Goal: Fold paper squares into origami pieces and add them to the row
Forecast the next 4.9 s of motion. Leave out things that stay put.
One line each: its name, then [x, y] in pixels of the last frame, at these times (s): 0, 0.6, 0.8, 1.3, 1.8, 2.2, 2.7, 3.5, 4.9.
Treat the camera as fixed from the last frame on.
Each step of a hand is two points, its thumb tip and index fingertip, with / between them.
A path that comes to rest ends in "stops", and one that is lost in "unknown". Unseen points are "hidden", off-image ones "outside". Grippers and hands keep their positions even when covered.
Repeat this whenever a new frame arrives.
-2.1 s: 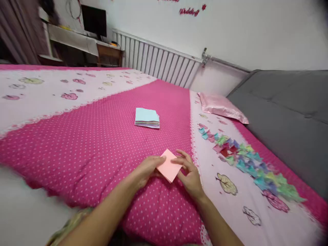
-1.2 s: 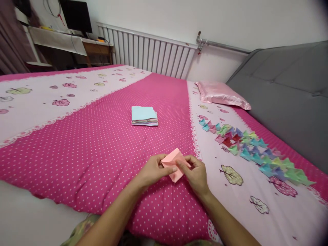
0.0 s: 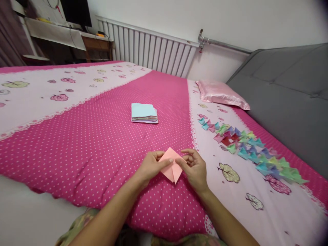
pink origami paper: [172, 165] [171, 163] [172, 163] [171, 169] [173, 162] [174, 162] [176, 170] [172, 156] [174, 159]
left hand: [176, 160]/[176, 160] [171, 154]/[172, 157] [172, 154]/[173, 158] [174, 157]/[172, 167] [170, 156]/[170, 145] [162, 158]/[170, 144] [170, 165]/[179, 154] [173, 159]/[175, 158] [164, 156]/[174, 161]
right hand: [178, 159]/[182, 153] [180, 157]/[180, 152] [182, 156]/[183, 150] [173, 164]/[175, 153] [180, 156]/[182, 150] [181, 154]/[182, 151] [177, 159]/[177, 155] [179, 159]/[182, 146] [180, 164]/[172, 159]

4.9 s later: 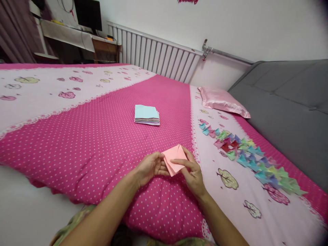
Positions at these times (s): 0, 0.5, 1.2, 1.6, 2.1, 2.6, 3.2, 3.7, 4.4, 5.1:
pink origami paper: [175, 160] [174, 160] [174, 155] [174, 153] [173, 154] [177, 159] [176, 156] [173, 155] [172, 153] [170, 159]
left hand: [165, 156]/[175, 162] [165, 160]/[175, 162] [168, 152]/[176, 159] [168, 151]/[175, 155] [169, 151]/[176, 157] [174, 157]/[174, 169] [174, 160]/[176, 160] [175, 158]/[173, 163] [178, 163]/[177, 163] [177, 164]/[181, 162]
right hand: [181, 165]/[173, 160] [182, 167]/[173, 165] [174, 166]/[174, 162] [181, 160]/[180, 157] [184, 157]/[186, 149] [179, 162]/[180, 158] [181, 160]/[181, 157] [182, 161]/[181, 160] [179, 163]/[177, 162] [179, 164]/[178, 162]

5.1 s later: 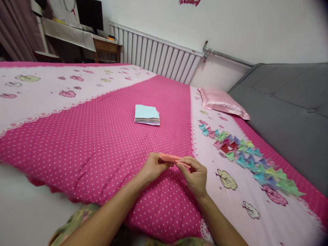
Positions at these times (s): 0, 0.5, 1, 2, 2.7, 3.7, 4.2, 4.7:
pink origami paper: [170, 159] [172, 158] [169, 153] [176, 159] [174, 163] [173, 160] [176, 156] [177, 169]
left hand: [177, 164]/[180, 162] [178, 164]/[181, 158] [175, 159]/[178, 159] [174, 158]/[172, 158] [175, 160]/[172, 159] [174, 161]/[174, 160] [174, 160]/[173, 167] [174, 165]/[169, 175]
right hand: [178, 163]/[177, 162] [178, 164]/[178, 161] [182, 163]/[179, 163] [177, 162]/[177, 156] [178, 162]/[175, 157] [180, 162]/[178, 160] [180, 159]/[179, 159] [182, 158]/[181, 163]

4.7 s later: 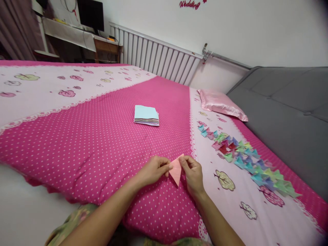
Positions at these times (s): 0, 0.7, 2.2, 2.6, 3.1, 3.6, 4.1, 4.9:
pink origami paper: [176, 169] [172, 154] [177, 164] [180, 169] [178, 168] [171, 158] [172, 162] [179, 166]
left hand: [173, 165]/[168, 175] [171, 155]/[170, 162] [174, 159]/[171, 168] [176, 161]/[172, 159] [182, 172]/[184, 159] [168, 161]/[175, 153] [179, 167]/[176, 162] [182, 175]/[180, 181]
right hand: [181, 158]/[179, 163] [176, 162]/[178, 173] [174, 165]/[174, 158] [174, 164]/[175, 161] [179, 165]/[178, 160] [181, 165]/[173, 153] [176, 162]/[182, 147] [183, 157]/[184, 165]

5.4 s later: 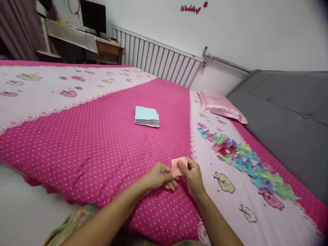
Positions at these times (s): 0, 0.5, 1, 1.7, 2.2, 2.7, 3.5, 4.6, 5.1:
pink origami paper: [179, 167] [179, 169] [173, 159] [173, 163] [172, 166] [167, 164] [167, 167] [169, 169] [173, 167]
left hand: [181, 175]/[178, 182] [182, 179]/[177, 188] [179, 165]/[177, 174] [174, 161]/[173, 166] [175, 162]/[175, 167] [169, 156]/[169, 162] [171, 159]/[170, 166] [174, 161]/[172, 171] [179, 165]/[178, 171]
right hand: [179, 162]/[181, 167] [173, 166]/[174, 170] [176, 163]/[175, 163] [177, 162]/[176, 163] [176, 163]/[175, 163] [175, 171]/[170, 161] [172, 170]/[168, 167] [173, 166]/[174, 169] [176, 163]/[175, 167]

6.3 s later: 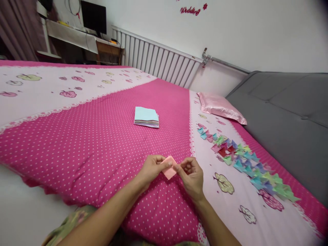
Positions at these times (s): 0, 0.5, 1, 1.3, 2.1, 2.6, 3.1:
pink origami paper: [170, 167] [170, 167] [167, 173] [168, 171] [177, 164] stops
left hand: [173, 162]/[172, 167] [174, 162]/[173, 166] [173, 161]/[171, 166] [172, 158]/[170, 164] [174, 162]/[172, 162] [173, 161]/[169, 161] [173, 166]/[177, 161]
right hand: [175, 165]/[182, 166] [174, 165]/[173, 168] [172, 168]/[172, 172] [174, 165]/[174, 171] [177, 164]/[176, 162] [176, 164]/[174, 160] [183, 168]/[178, 161]

